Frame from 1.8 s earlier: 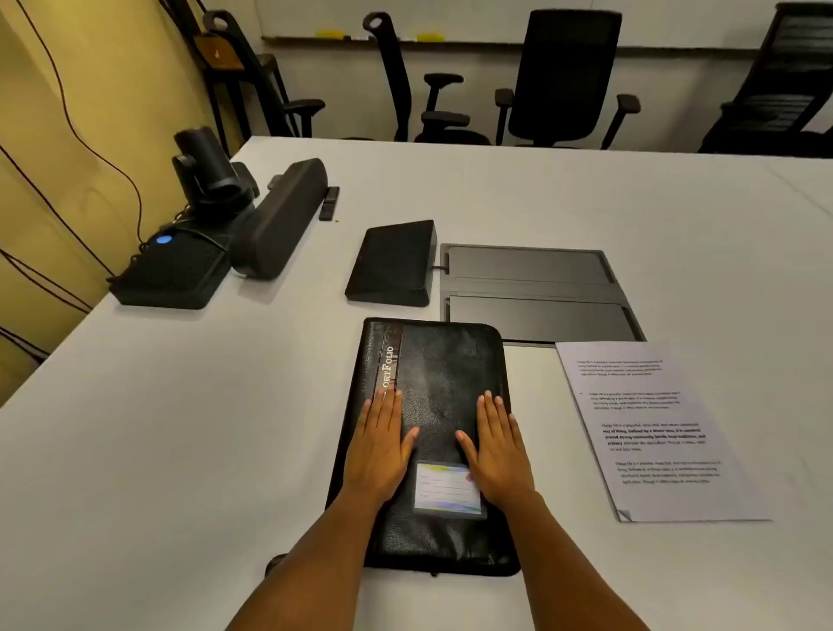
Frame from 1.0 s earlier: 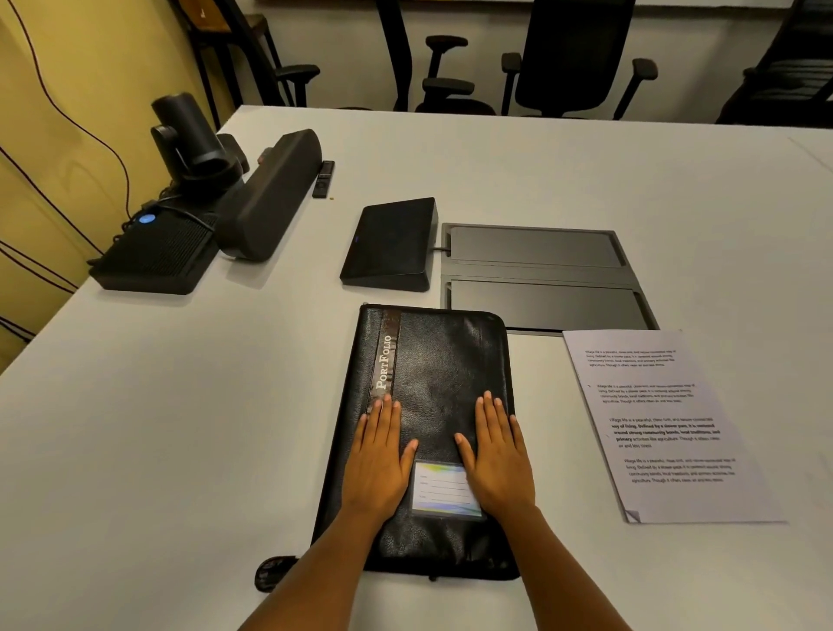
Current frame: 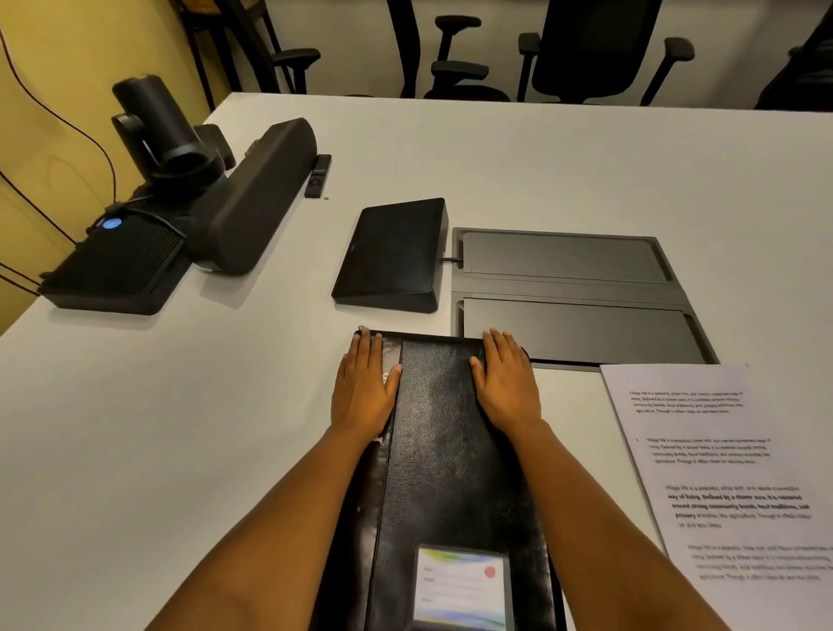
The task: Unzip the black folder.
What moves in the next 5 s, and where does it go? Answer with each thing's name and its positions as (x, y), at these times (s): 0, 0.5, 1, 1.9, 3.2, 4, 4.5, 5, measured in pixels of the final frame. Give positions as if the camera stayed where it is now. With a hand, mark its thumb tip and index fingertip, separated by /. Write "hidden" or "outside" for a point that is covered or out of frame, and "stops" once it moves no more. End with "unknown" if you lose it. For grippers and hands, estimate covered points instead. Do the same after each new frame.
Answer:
black zippered portfolio folder: (440, 481) (440, 481) (441, 500) (445, 490) (445, 497) (444, 495) (438, 485) (434, 485)
left hand: (397, 362)/(373, 330) (394, 381)/(372, 348) (370, 365)/(352, 346) (369, 363)/(366, 351) (371, 349)/(369, 351) (376, 341)/(374, 341) (357, 341)/(357, 343) (430, 382)/(421, 351)
right hand: (474, 355)/(487, 329) (478, 358)/(480, 351) (401, 348)/(396, 347) (369, 344)/(367, 345) (389, 346)/(389, 349) (385, 346)/(379, 343) (414, 344)/(406, 345) (447, 340)/(440, 342)

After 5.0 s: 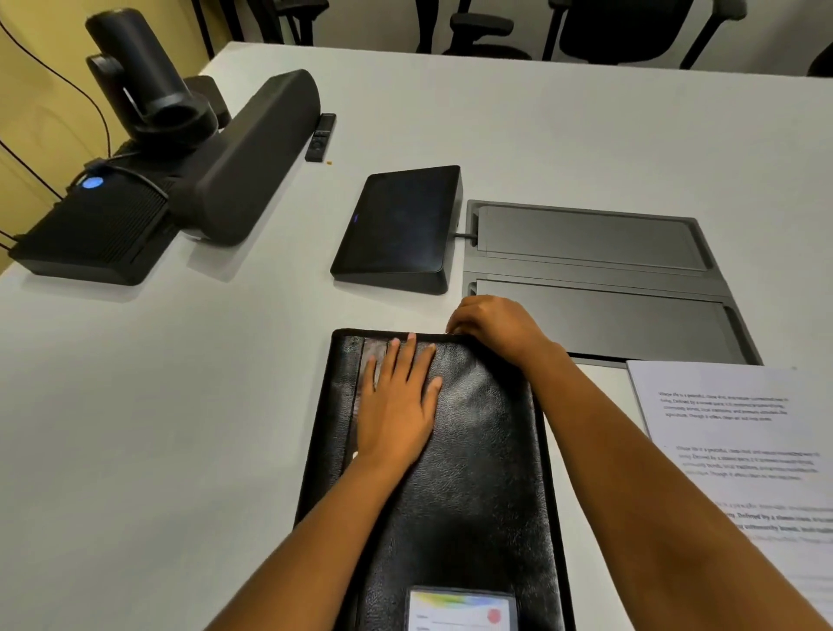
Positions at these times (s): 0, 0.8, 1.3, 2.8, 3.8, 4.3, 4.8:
black zippered portfolio folder: (436, 488) (425, 493) (423, 498) (420, 519) (416, 516) (418, 519) (426, 548)
left hand: (436, 374)/(427, 338) (486, 427)/(468, 376) (487, 427)/(467, 376) (553, 496)/(515, 428) (536, 470)/(507, 418) (549, 479)/(522, 427) outside/(536, 552)
right hand: (457, 326)/(449, 328) (528, 340)/(518, 339) (554, 384)/(549, 383) (566, 431)/(559, 430) (568, 412)/(565, 412) (578, 525)/(577, 525) (584, 538)/(572, 529)

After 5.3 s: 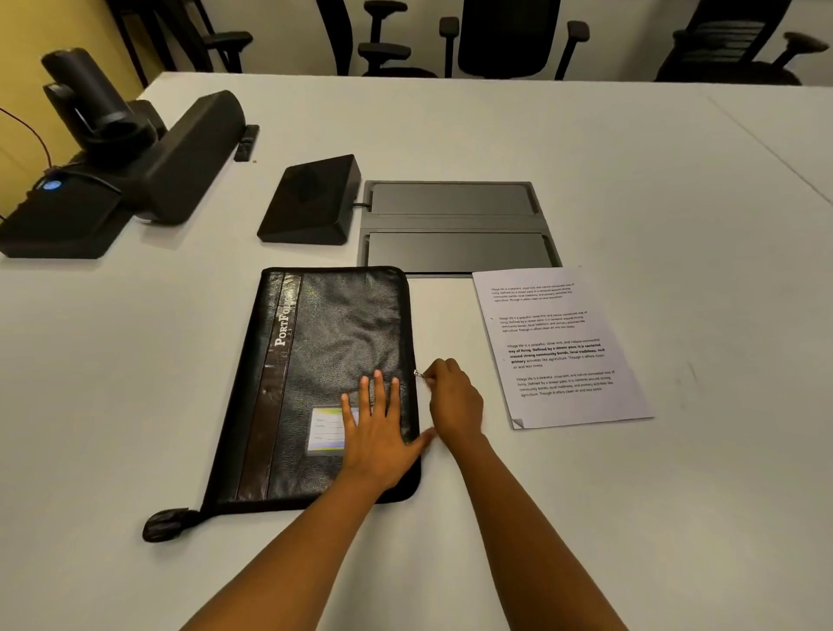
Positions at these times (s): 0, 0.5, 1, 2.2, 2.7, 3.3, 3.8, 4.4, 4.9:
left hand: (427, 423)/(391, 372) (411, 418)/(393, 377) (400, 410)/(394, 378) (399, 477)/(384, 436) (395, 495)/(362, 491) (390, 508)/(386, 514) (369, 510)/(361, 516) (369, 515)/(366, 512) (361, 492)/(358, 452)
right hand: (436, 378)/(432, 375) (434, 377)/(431, 377) (432, 447)/(423, 446) (416, 502)/(411, 497) (397, 515)/(403, 512) (407, 519)/(399, 516) (400, 474)/(406, 483) (368, 501)/(377, 513) (410, 501)/(406, 495)

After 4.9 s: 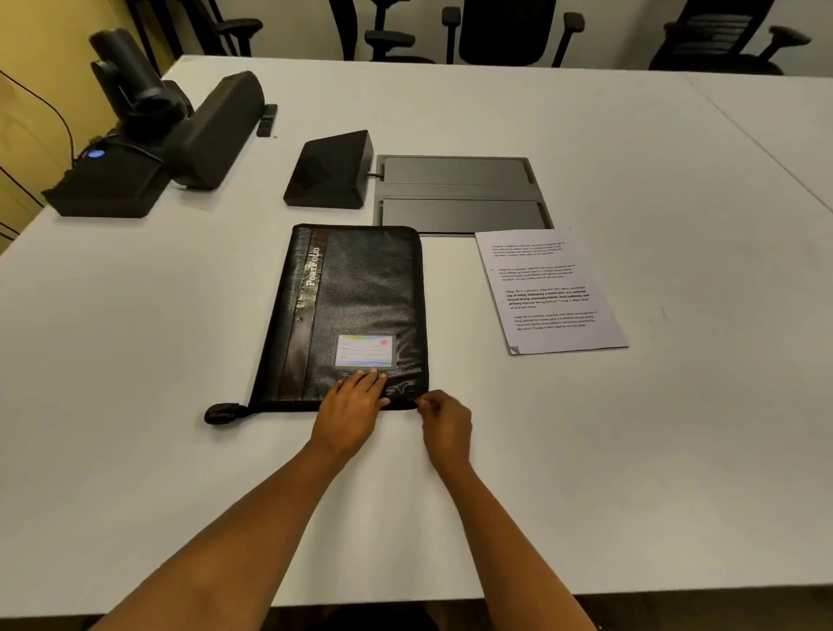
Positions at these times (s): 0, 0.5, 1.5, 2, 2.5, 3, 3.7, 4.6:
left hand: (386, 396)/(382, 368) (392, 392)/(388, 368) (378, 404)/(377, 410) (332, 411)/(330, 412) (298, 414)/(296, 419) (285, 416)/(280, 420) (270, 423)/(266, 426) (239, 418)/(247, 410)
right hand: (426, 402)/(422, 400) (395, 414)/(389, 408) (411, 390)/(398, 405) (410, 389)/(405, 404) (409, 393)/(415, 367) (352, 411)/(345, 377) stops

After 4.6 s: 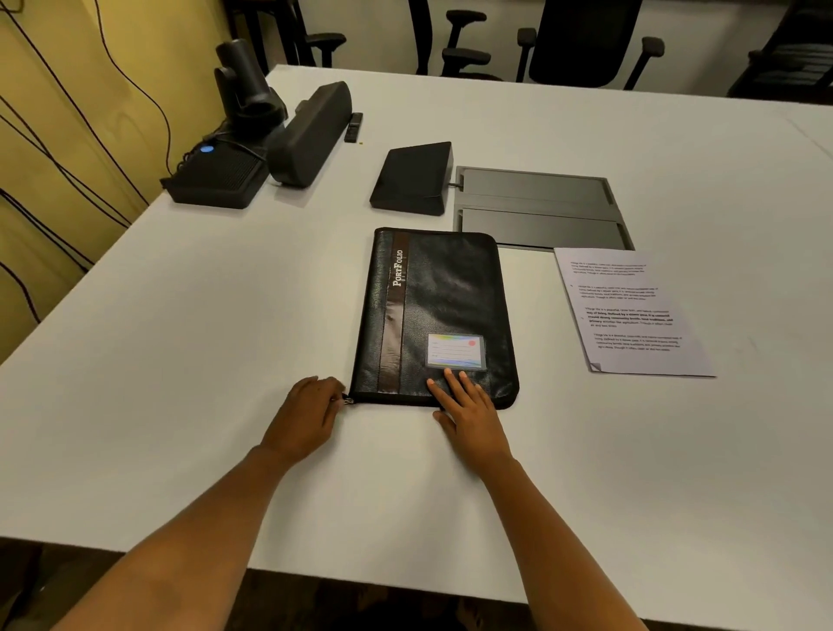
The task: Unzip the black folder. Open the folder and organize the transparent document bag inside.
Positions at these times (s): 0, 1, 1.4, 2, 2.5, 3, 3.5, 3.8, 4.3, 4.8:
black zippered portfolio folder: (435, 312) (434, 311) (435, 311) (434, 312) (438, 308) (430, 312) (385, 314) (371, 312) (356, 310) (355, 315)
left hand: (333, 400)/(339, 395) (331, 390)/(327, 369) (387, 356)/(380, 334) (391, 356)/(385, 331) (399, 330)/(385, 327) (459, 247)/(445, 256) (349, 202)/(344, 172) (325, 235)/(313, 198) (331, 259)/(310, 227) (316, 308)/(300, 285)
right hand: (438, 408)/(432, 376) (448, 384)/(445, 364) (482, 357)/(507, 339) (494, 337)/(515, 339) (492, 321)/(510, 322) (482, 251)/(467, 254) (439, 303)/(436, 295) (458, 341)/(465, 329) (471, 363)/(483, 333) (477, 335)/(502, 317)

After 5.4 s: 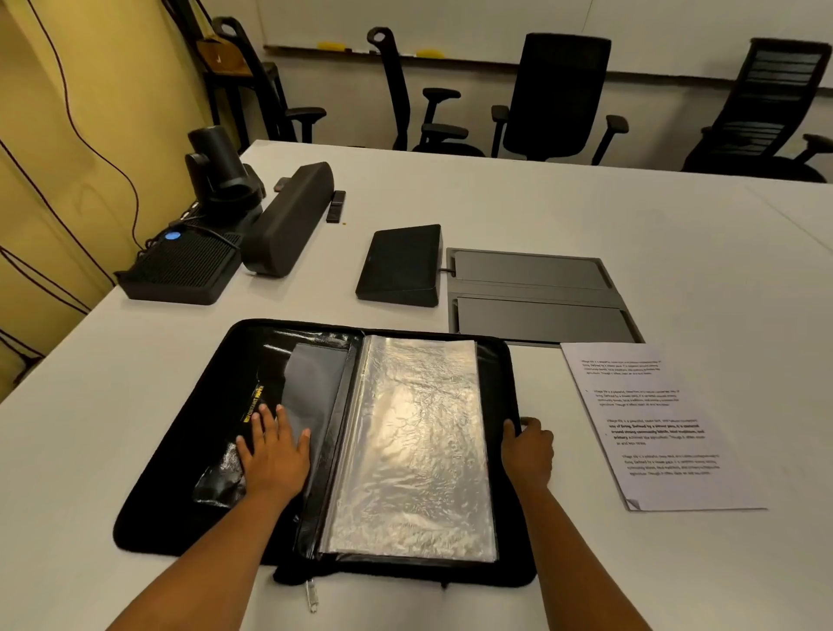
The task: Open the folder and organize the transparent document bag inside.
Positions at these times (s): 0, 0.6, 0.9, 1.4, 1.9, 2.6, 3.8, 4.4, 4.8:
black zippered portfolio folder: (338, 440) (371, 414) (368, 417) (367, 411) (367, 425) (399, 401) (407, 387) stops
left hand: (305, 428)/(275, 405) (309, 446)/(284, 426) (280, 451)/(239, 448) (266, 433)/(234, 434) (221, 439)/(195, 453) (277, 346)/(251, 337) (325, 438)/(313, 409) (318, 437)/(303, 407) unknown
right hand: (510, 420)/(524, 422) (525, 522)/(535, 505) (498, 443)/(507, 423) (478, 383)/(495, 365) (490, 377)/(494, 382) (530, 427)/(532, 438) (526, 452)/(538, 439) (525, 462)/(536, 445) (528, 486)/(540, 462)

